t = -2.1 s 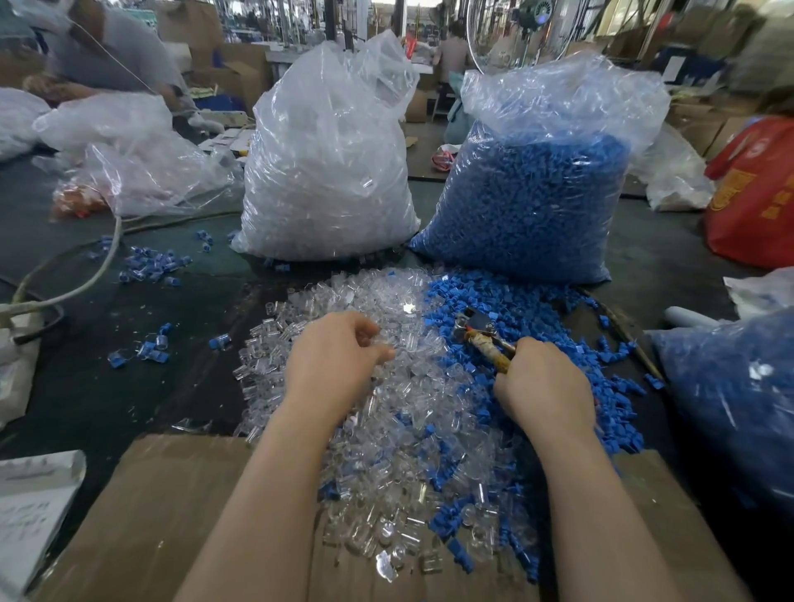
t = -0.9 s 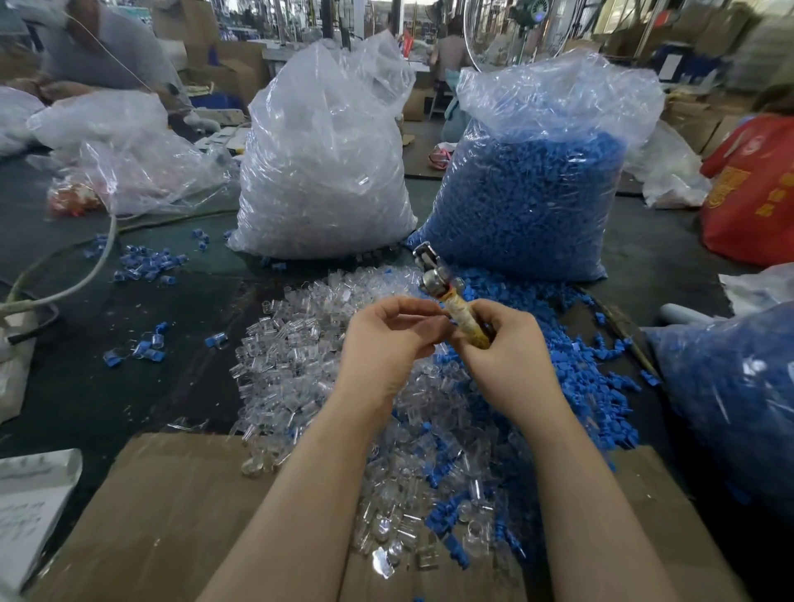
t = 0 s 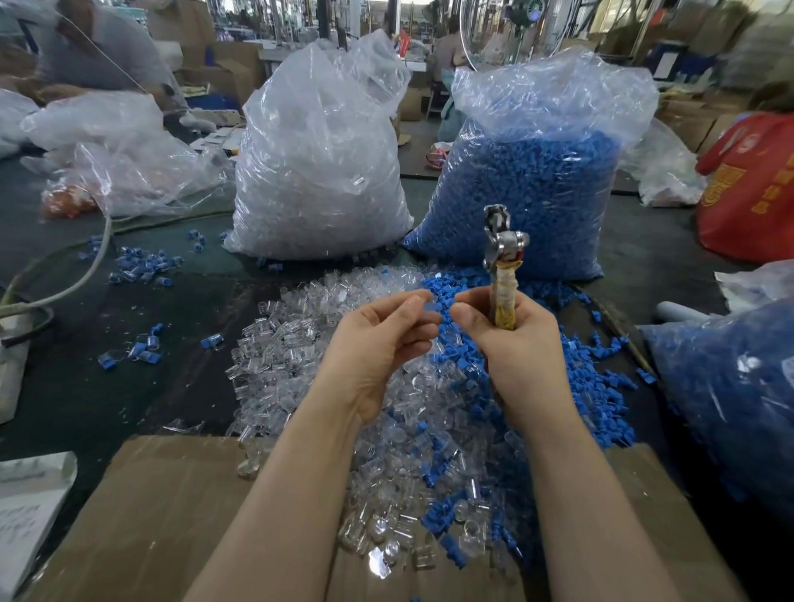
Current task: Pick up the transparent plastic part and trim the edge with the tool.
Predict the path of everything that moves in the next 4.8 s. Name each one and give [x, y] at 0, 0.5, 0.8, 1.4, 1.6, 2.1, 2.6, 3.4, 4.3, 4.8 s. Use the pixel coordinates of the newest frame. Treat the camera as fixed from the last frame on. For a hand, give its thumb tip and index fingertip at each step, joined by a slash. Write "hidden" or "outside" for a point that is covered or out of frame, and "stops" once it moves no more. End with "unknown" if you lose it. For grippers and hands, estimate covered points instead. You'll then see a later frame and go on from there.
metal pliers with taped handle: [504, 273] [492, 277] [489, 277] [470, 286] [471, 286] [468, 283] [469, 281] [453, 317] [451, 322] [460, 329]
small clear plastic part with blue insert: [427, 302] [430, 309] [429, 306] [430, 314] [434, 309] [436, 310] [431, 302] [411, 290] [413, 294] [256, 289]
left hand: [421, 302]/[430, 296] [434, 321]/[424, 303] [432, 317]/[427, 299] [435, 330]/[433, 303] [438, 321]/[430, 305] [440, 321]/[436, 305] [433, 315]/[428, 298] [411, 301]/[402, 280] [412, 302]/[405, 277] [253, 284]/[261, 283]
right hand: [451, 304]/[458, 303] [445, 308]/[451, 302] [448, 309]/[452, 301] [447, 315]/[443, 309] [451, 315]/[444, 306] [449, 317]/[440, 308] [444, 304]/[444, 315] [444, 356]/[455, 348] [465, 363]/[457, 352] [465, 341]/[465, 325]

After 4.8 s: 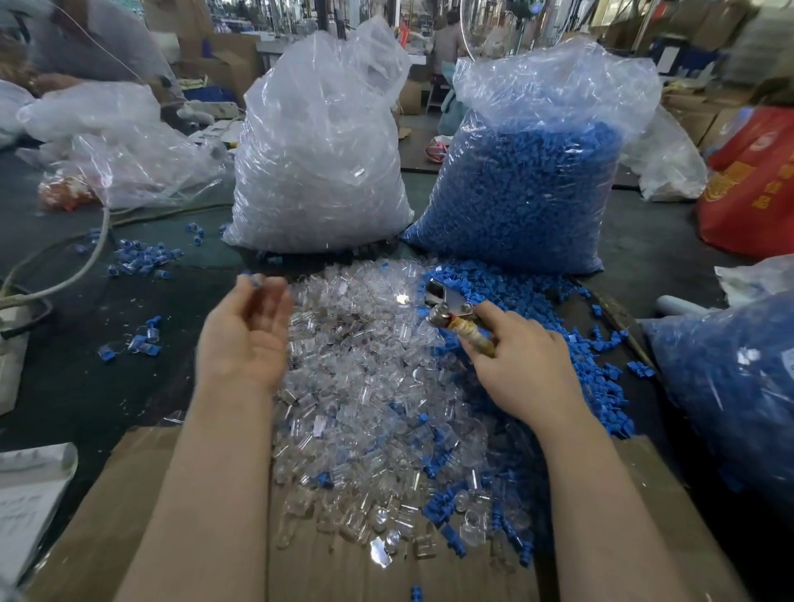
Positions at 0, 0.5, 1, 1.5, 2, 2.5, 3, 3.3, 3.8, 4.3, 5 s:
metal pliers with taped handle: [460, 321] [492, 327] [487, 335] [486, 330] [495, 333] [495, 312] [488, 274] [503, 271] [488, 275] [470, 280] [460, 311]
small clear plastic part with blue insert: [257, 281] [215, 315] [171, 351] stops
small clear plastic part with blue insert: hidden hidden hidden hidden [407, 317] [409, 304] [431, 306] [431, 305] [433, 298] [430, 297] [413, 285]
left hand: [253, 275]/[261, 274] [168, 312]/[191, 307] [399, 356]/[394, 330] [395, 340]/[397, 345] [401, 329]/[392, 328] [412, 313]/[401, 302] [428, 315]/[428, 302] [426, 316]/[428, 299] [432, 315]/[433, 295] [438, 312]/[433, 291] [418, 298]/[407, 275]
right hand: [465, 333]/[466, 318] [510, 355]/[523, 352] [506, 363]/[516, 357] [503, 355]/[511, 351] [517, 363]/[524, 357] [507, 337]/[511, 333] [443, 308]/[450, 302] [452, 295]/[453, 295] [442, 300]/[447, 304] [442, 302]/[442, 306] [451, 338]/[456, 338]

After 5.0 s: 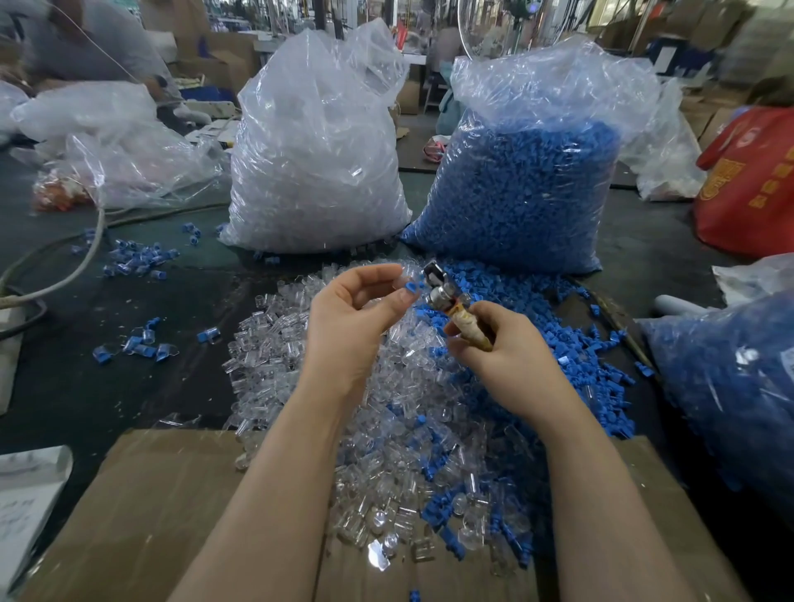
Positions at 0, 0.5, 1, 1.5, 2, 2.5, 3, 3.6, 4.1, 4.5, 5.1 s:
metal pliers with taped handle: [457, 310] [450, 319] [448, 320] [447, 322] [448, 323] [447, 322] [461, 317] [485, 313] [507, 333] [503, 338] [504, 323]
small clear plastic part with blue insert: [409, 284] [409, 288] [409, 290] [410, 292] [412, 294] [389, 351] [381, 341] [292, 355] [195, 371] [98, 387] [98, 387]
left hand: [414, 298]/[403, 274] [409, 301]/[403, 270] [406, 301]/[402, 268] [407, 303]/[403, 266] [414, 300]/[403, 266] [365, 300]/[365, 273] [389, 341]/[381, 330] [363, 304]/[368, 310] [167, 332]/[174, 315] [380, 336]/[377, 324] [391, 332]/[395, 336]
right hand: [448, 337]/[453, 338] [444, 347]/[452, 340] [442, 349]/[450, 342] [448, 351]/[445, 343] [460, 355]/[455, 351] [457, 353]/[462, 347] [469, 346]/[468, 337] [491, 341]/[492, 332] [516, 360]/[529, 356] [513, 367]/[525, 362] [513, 345]/[529, 345]

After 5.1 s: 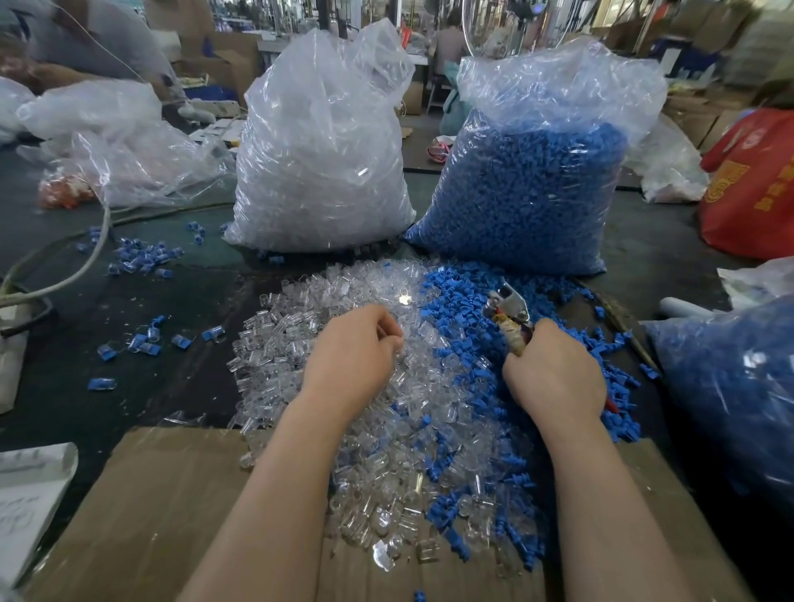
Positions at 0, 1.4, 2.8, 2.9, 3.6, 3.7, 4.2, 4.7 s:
metal pliers with taped handle: [510, 324] [494, 277] [462, 315] [463, 314] [461, 320] [461, 321] [494, 316] [501, 329]
small clear plastic part with blue insert: [399, 340] [448, 302] [426, 284] [427, 285] [429, 291] [429, 292] [218, 304] [173, 351]
left hand: [397, 332]/[401, 336] [445, 315]/[440, 295] [427, 300]/[419, 274] [427, 301]/[419, 274] [432, 301]/[421, 275] [432, 303]/[423, 276] [215, 303]/[223, 296] [251, 290]/[254, 284]
right hand: [519, 346]/[535, 346] [457, 297]/[461, 298] [450, 346]/[450, 336] [449, 346]/[453, 336] [475, 352]/[463, 344] [472, 352]/[460, 343] [501, 335]/[506, 340] [509, 346]/[522, 349]

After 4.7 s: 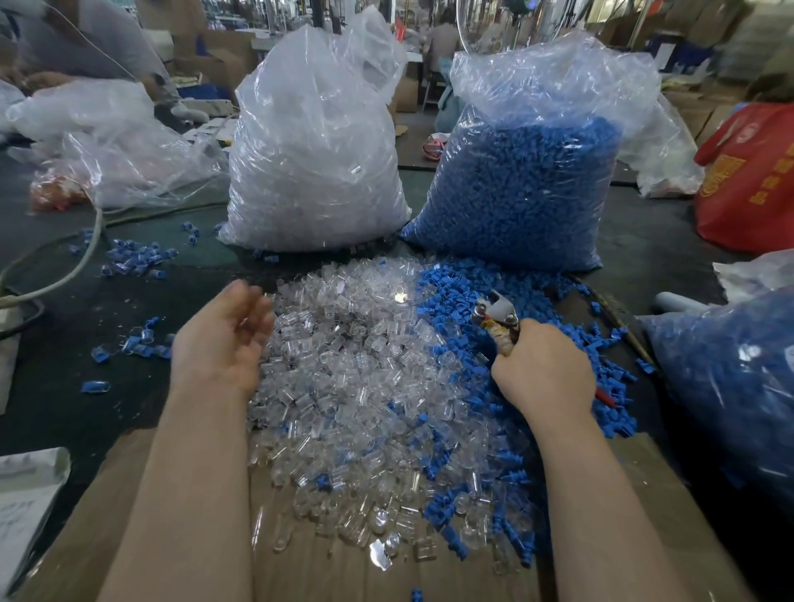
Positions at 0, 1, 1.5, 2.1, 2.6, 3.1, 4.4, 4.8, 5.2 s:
metal pliers with taped handle: [498, 326] [483, 332] [482, 316] [471, 318] [470, 292] [462, 295] [464, 284] [457, 286] [462, 299]
small clear plastic part with blue insert: hidden [395, 327] [407, 315] [414, 304] [440, 305] [440, 306] [430, 291] [424, 292] [414, 281]
left hand: [245, 290]/[248, 284] [396, 334]/[389, 325] [413, 321]/[410, 312] [416, 314]/[408, 301] [440, 313]/[440, 303] [437, 316]/[441, 306] [437, 305]/[427, 284] [430, 310]/[428, 286] [419, 299]/[412, 276]
right hand: [506, 343]/[518, 346] [490, 348]/[500, 345] [485, 337]/[499, 340] [466, 334]/[489, 342] [451, 312]/[449, 302] [447, 318]/[445, 307] [438, 294]/[444, 299] [433, 302]/[437, 307] [446, 320]/[446, 320]

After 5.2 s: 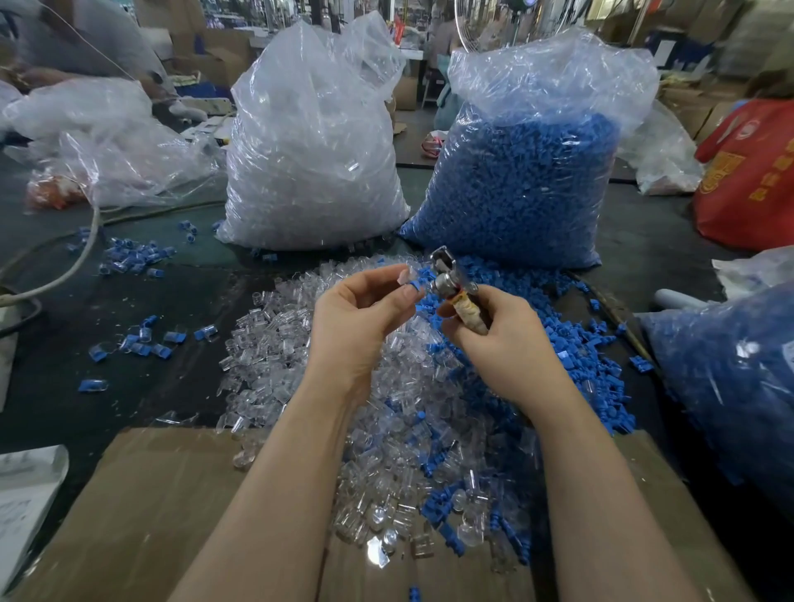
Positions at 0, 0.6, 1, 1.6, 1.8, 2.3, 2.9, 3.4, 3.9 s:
metal pliers with taped handle: [459, 295] [456, 289] [454, 290] [452, 295] [461, 291] [448, 311] stops
small clear plastic part with blue insert: [411, 278] [429, 294] [429, 297] [430, 301] [414, 285] [409, 281] [415, 284] [385, 275] hidden
left hand: [416, 296]/[409, 273] [427, 308]/[426, 287] [429, 311]/[428, 292] [427, 311]/[428, 299] [417, 300]/[413, 281] [414, 297]/[406, 274] [419, 296]/[410, 269] [382, 287]/[381, 271] [202, 314]/[216, 302]
right hand: [444, 317]/[443, 317] [434, 307]/[435, 302] [437, 306]/[443, 307] [443, 314]/[452, 313] [438, 310]/[448, 312] [432, 334]/[448, 335] [453, 339]/[447, 332] [455, 339]/[454, 331] [460, 337]/[466, 337]

